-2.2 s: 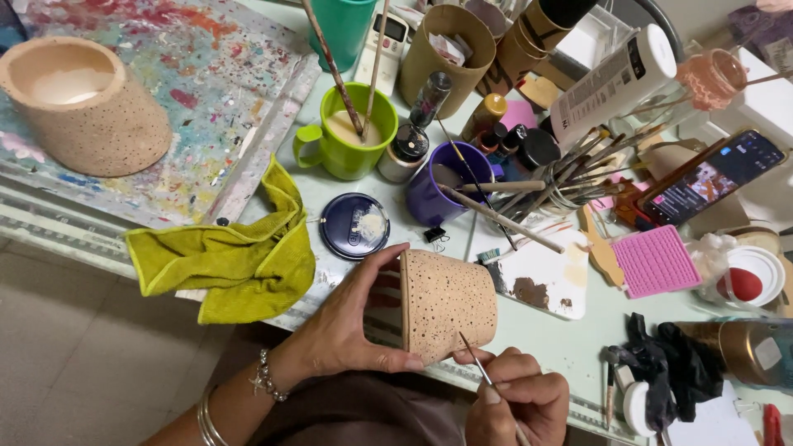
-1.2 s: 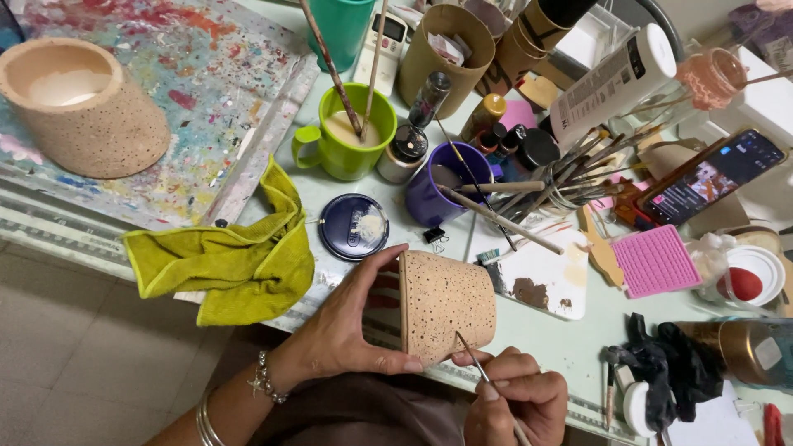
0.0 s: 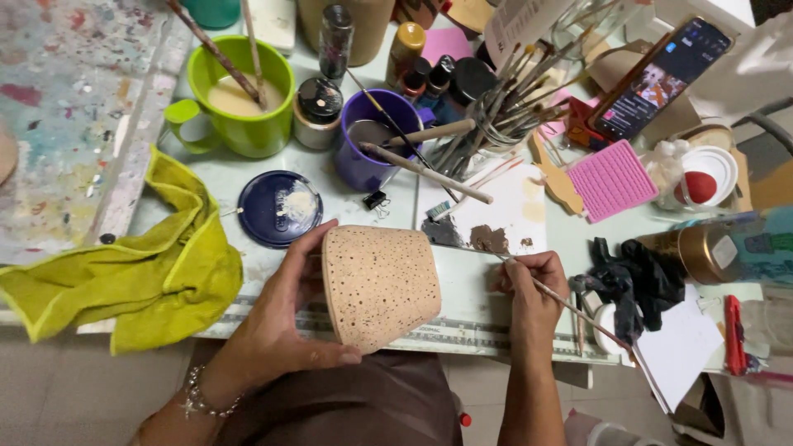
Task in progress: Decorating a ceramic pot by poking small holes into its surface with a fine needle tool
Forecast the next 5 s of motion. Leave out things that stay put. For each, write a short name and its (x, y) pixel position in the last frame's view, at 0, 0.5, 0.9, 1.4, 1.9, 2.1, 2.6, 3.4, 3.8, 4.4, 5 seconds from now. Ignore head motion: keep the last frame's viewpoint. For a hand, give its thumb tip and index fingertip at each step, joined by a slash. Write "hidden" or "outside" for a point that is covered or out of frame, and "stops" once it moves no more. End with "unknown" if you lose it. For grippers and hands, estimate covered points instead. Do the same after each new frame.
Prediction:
thin fine-tipped brush tool: (565, 304) (505, 364) (449, 374) (447, 372) (448, 371) (452, 370) (459, 368) (460, 367) (460, 365) (465, 366) (470, 367)
right hand: (513, 262)/(519, 269) (496, 370)/(519, 371) (441, 373)/(455, 380) (439, 369)/(454, 375) (438, 365)/(453, 373) (441, 364)/(456, 374) (451, 366)/(467, 375) (454, 365)/(468, 373) (449, 362)/(463, 368) (455, 364)/(470, 372) (462, 363)/(477, 371)

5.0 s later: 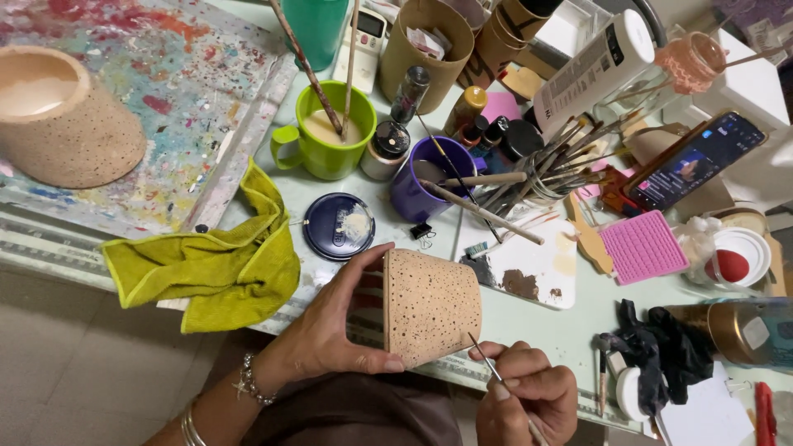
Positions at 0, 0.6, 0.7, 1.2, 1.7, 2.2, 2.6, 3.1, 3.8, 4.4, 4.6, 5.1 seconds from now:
thin fine-tipped brush tool: (508, 390) (506, 388) (505, 388) (509, 389) (513, 388) (513, 387) (510, 390) (507, 390) (511, 390) (502, 392) (501, 395) (492, 395)
right hand: (500, 385)/(515, 395) (498, 383)/(510, 391) (496, 381)/(509, 390) (505, 386)/(516, 393) (507, 387)/(519, 393) (506, 385)/(520, 393) (506, 388)/(517, 395) (502, 387)/(513, 397) (508, 389)/(519, 397) (497, 390)/(512, 403) (494, 390)/(510, 407) (486, 389)/(497, 405)

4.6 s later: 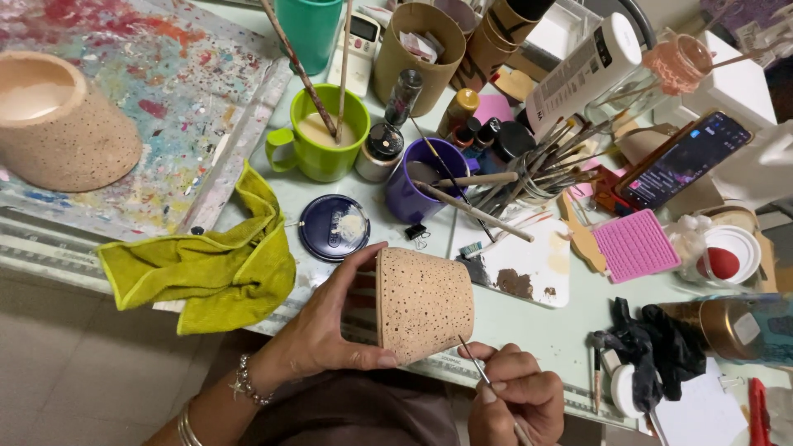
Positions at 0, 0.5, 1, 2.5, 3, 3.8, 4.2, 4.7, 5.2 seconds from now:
thin fine-tipped brush tool: (494, 391) (485, 392) (475, 391) (466, 386) (463, 389) (460, 387) (462, 388) (454, 391) (449, 392)
right hand: (488, 386)/(503, 403) (480, 385)/(491, 401) (470, 387)/(482, 400) (460, 382)/(474, 389) (456, 382)/(473, 398) (456, 385)/(469, 396) (456, 385)/(471, 399) (454, 388)/(463, 405) (450, 392)/(459, 405)

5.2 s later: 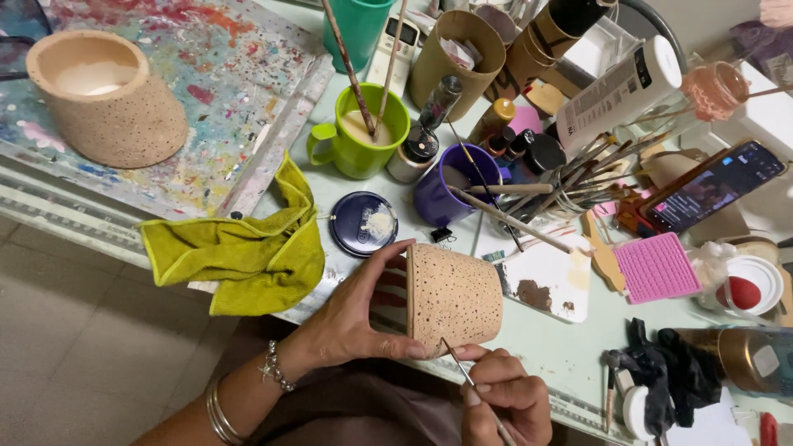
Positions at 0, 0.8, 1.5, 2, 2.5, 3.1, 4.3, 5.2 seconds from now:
thin fine-tipped brush tool: (477, 393) (480, 392) (478, 391) (481, 393) (468, 391) (459, 392) stops
right hand: (477, 392)/(486, 406) (478, 388)/(489, 405) (478, 387)/(489, 405) (477, 392)/(490, 405) (465, 390)/(480, 406) (454, 391)/(469, 407) stops

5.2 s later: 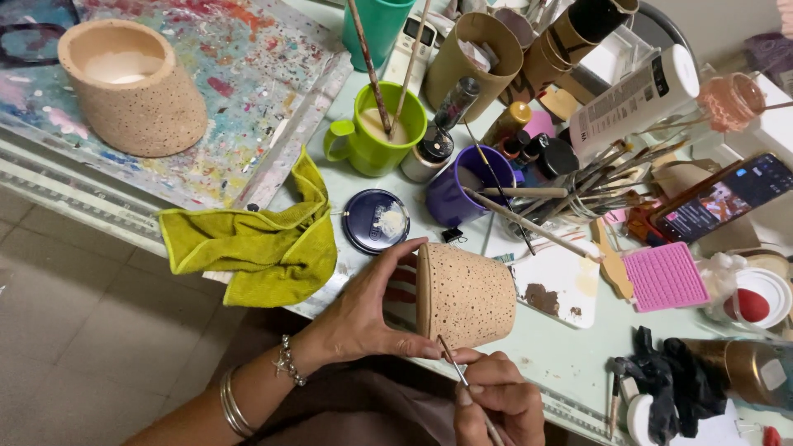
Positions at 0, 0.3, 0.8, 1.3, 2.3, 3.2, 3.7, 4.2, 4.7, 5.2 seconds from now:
speckled beige ceramic pot: (465, 297) (465, 296) (447, 275) (445, 279) (466, 288) (467, 304) stops
thin fine-tipped brush tool: (470, 391) (470, 391) (603, 404) (599, 374) (554, 358) (513, 388) (489, 390) (487, 388) (487, 387) (500, 388)
left hand: (435, 353)/(425, 241) (437, 354)/(426, 241) (421, 320)/(407, 214) (421, 323)/(411, 219) (426, 345)/(425, 235) (423, 360)/(428, 245) stops
right hand: (467, 390)/(481, 403) (467, 387)/(480, 405) (578, 356)/(588, 367) (564, 326)/(566, 328) (506, 327)/(535, 319) (505, 385)/(519, 388) (485, 387)/(504, 401) (482, 381)/(499, 398) (481, 382)/(498, 394) (494, 384)/(513, 399)

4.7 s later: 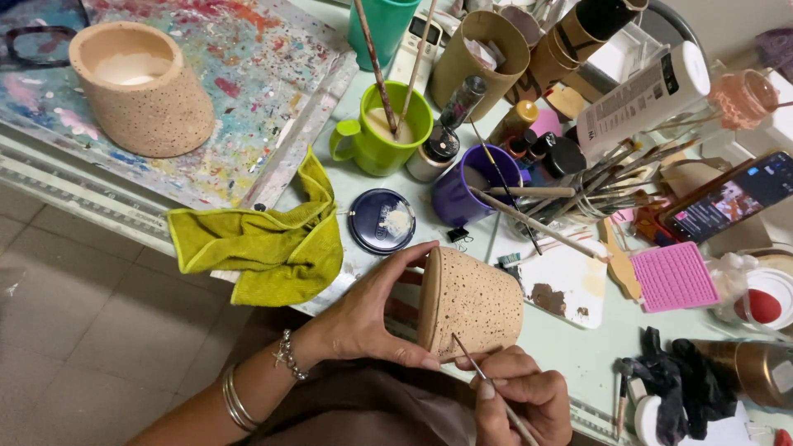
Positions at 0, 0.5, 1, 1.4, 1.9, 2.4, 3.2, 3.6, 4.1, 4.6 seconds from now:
thin fine-tipped brush tool: (493, 390) (506, 392) (503, 391) (503, 392) (501, 391) (507, 392) (512, 393) (506, 393) (514, 392) (513, 393)
right hand: (487, 385)/(504, 398) (501, 387)/(520, 403) (498, 387)/(516, 402) (499, 386)/(518, 402) (497, 386)/(516, 403) (505, 386)/(523, 400) (510, 388)/(527, 401) (503, 384)/(522, 397) (512, 383)/(528, 398) (512, 385)/(531, 402)

